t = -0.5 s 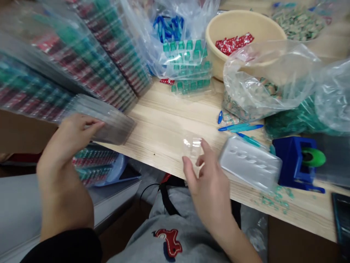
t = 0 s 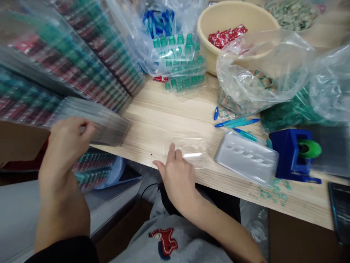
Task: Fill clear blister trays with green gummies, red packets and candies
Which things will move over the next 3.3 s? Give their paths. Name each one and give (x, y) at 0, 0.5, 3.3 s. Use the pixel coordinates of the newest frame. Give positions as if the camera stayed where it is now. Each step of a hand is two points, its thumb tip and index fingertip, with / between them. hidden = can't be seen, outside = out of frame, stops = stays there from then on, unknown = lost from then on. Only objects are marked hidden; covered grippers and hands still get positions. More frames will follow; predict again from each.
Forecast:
clear blister tray: (186, 152) (186, 158) (187, 160)
clear blister tray: hidden (127, 105) (192, 130)
left hand: (90, 124)/(90, 130) (102, 116)/(116, 118) unknown
right hand: (157, 158)/(170, 145) (190, 173)/(187, 167) (164, 153)/(171, 130)

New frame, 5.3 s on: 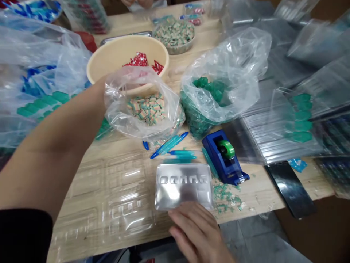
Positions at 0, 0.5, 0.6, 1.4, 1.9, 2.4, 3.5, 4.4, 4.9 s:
red patterned packet: hidden hidden hidden (68, 148) (112, 196) (112, 201) (127, 175) stops
red patterned packet: hidden hidden hidden (100, 168) (124, 225) (151, 234) (78, 187) (85, 179) (85, 179)
red patterned packet: hidden hidden hidden (92, 183) (119, 232) (148, 241) (124, 251) (123, 225) (70, 244)
red patterned packet: hidden hidden hidden (105, 180) (117, 236) (142, 249) (118, 261) (128, 226) (131, 223)
right hand: (174, 229)/(166, 216) (168, 224)/(161, 213) (169, 221)/(162, 212) (122, 237)/(127, 172) (114, 231)/(125, 204) (141, 238)/(145, 226) (114, 250)/(121, 239) (127, 229)/(121, 224) (135, 237)/(131, 228)

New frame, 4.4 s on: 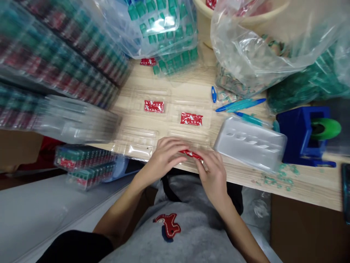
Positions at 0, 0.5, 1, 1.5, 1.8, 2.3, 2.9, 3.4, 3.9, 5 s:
red patterned packet: (190, 153) (139, 150) (144, 142) stops
bunch of green and tan candies: hidden hidden hidden hidden hidden (295, 24) (263, 118) (341, 20) (328, 21) outside
left hand: (186, 156)/(189, 148) (131, 146)/(134, 146) (235, 59)/(235, 62) (244, 61)/(244, 55) (246, 58)/(245, 55) (281, 41)/(267, 44) (260, 131)/(255, 123) outside/(324, 17) (334, 20)/outside unknown
right hand: (195, 157)/(189, 152) (191, 167)/(188, 160) (203, 178)/(198, 171) (222, 181)/(215, 175) (224, 178)/(214, 171) (249, 170)/(244, 160) (264, 124)/(284, 112) (328, 42)/outside (332, 29)/outside (328, 55)/outside

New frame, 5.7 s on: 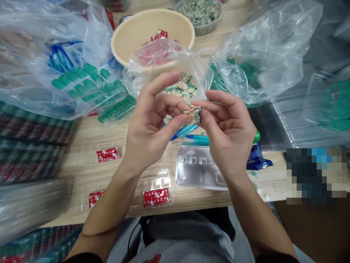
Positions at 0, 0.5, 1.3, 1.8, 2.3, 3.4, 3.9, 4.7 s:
bunch of green and tan candies: (192, 111) (194, 113) (201, 137) (206, 144) (161, 159) (129, 160) (128, 160) (126, 162)
left hand: (198, 120)/(192, 74) (187, 110)/(177, 80) (180, 98)/(180, 98) (177, 87)/(182, 87) (160, 165)/(157, 156) (125, 160)/(128, 158) (124, 156)/(126, 153) unknown
right hand: (201, 112)/(208, 96) (200, 117)/(211, 100) (203, 142)/(216, 127) (206, 148)/(220, 133) (168, 160)/(170, 153) (159, 162)/(156, 157) (159, 165)/(154, 159) (166, 169)/(160, 164)

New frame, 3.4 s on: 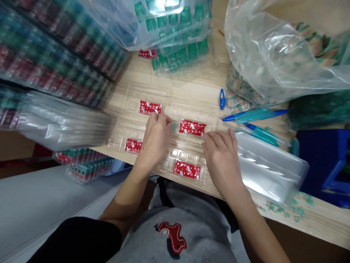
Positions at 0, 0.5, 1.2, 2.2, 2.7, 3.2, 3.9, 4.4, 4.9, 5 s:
bunch of green and tan candies: hidden hidden hidden hidden (323, 153) outside (343, 175) (332, 168) (323, 172) (321, 172)
right hand: (206, 142)/(201, 135) (205, 145)/(199, 136) (225, 158)/(216, 147) (312, 140)/outside (284, 158)/(321, 147) (339, 177)/outside (331, 177)/outside (313, 170)/(328, 143) (299, 170)/(304, 140) (300, 170)/(305, 140)

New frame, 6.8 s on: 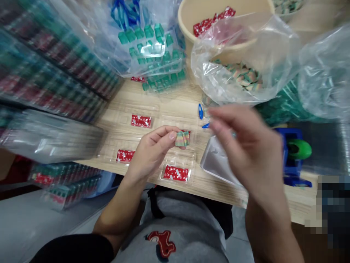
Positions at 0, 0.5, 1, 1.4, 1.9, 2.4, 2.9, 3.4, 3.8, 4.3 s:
bunch of green and tan candies: (182, 138) (149, 163) (154, 169) (153, 170) stops
bunch of green and tan candies: hidden hidden hidden hidden hidden hidden hidden (248, 56) (257, 56) (265, 48)
left hand: (181, 132)/(181, 133) (152, 167)/(151, 163) (152, 171)/(156, 169) (149, 169)/(150, 167) (239, 74)/(241, 80) unknown
right hand: (214, 113)/(205, 106) (171, 171)/(168, 161) (180, 174)/(175, 167) (180, 174)/(174, 168) (183, 182)/(174, 175) (192, 188)/(181, 181) (197, 186)/(185, 180) (240, 164)/(233, 154) (256, 52)/(250, 55) (259, 53)/(273, 51)

